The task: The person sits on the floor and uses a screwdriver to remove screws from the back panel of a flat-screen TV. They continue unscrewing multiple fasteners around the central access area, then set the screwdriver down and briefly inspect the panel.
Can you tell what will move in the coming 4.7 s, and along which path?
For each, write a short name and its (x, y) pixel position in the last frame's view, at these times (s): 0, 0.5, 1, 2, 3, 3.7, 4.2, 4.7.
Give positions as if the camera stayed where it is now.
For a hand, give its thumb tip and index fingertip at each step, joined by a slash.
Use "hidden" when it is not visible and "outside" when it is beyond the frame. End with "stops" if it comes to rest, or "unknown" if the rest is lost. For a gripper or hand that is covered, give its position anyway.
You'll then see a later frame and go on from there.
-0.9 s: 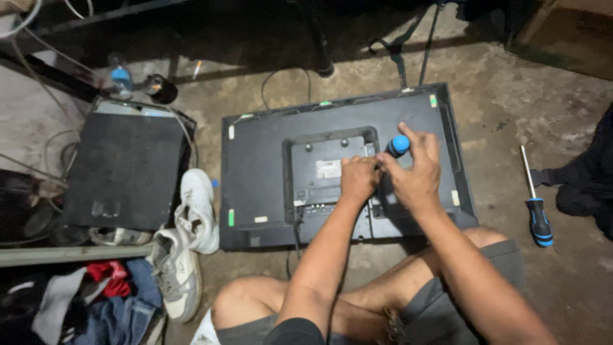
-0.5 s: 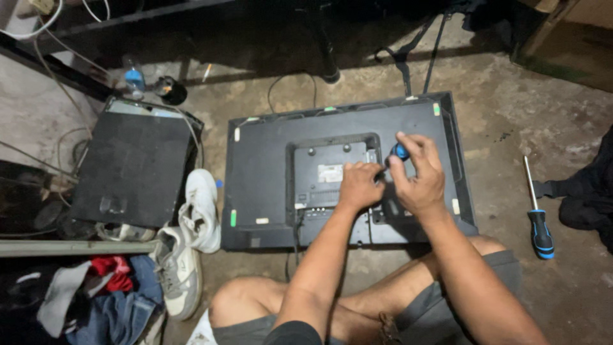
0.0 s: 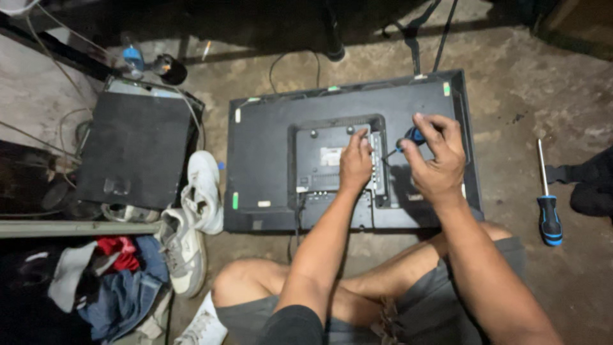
blue and black screwdriver: (407, 142) (423, 139) (452, 133) (405, 99) (357, 81) (349, 91) (349, 89) (358, 88)
left hand: (364, 143)/(365, 133) (379, 154)/(378, 144) (397, 164)/(391, 157) (322, 121)/(322, 119) (346, 120)/(343, 114) (371, 110)/(366, 113) stops
right hand: (404, 144)/(419, 113) (427, 139)/(440, 107) (465, 130)/(492, 101) (413, 106)/(428, 86) (354, 78)/(364, 54) (346, 94)/(350, 78) (346, 98)/(342, 73) (350, 80)/(362, 58)

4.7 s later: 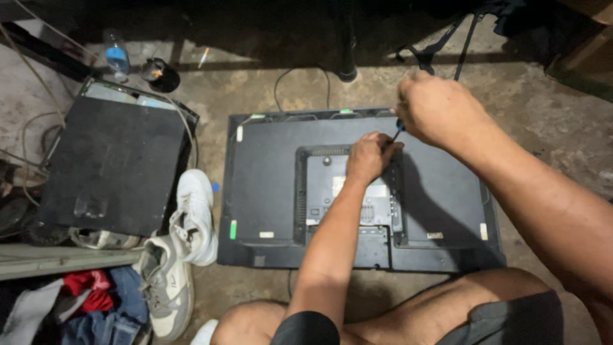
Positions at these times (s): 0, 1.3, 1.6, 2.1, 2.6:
blue and black screwdriver: (400, 125) (394, 102) (388, 120) (414, 112) (471, 125)
right hand: (392, 115)/(408, 92) (393, 112)/(399, 77) (382, 136)/(391, 89) (412, 121)/(423, 79) (474, 132)/(510, 98)

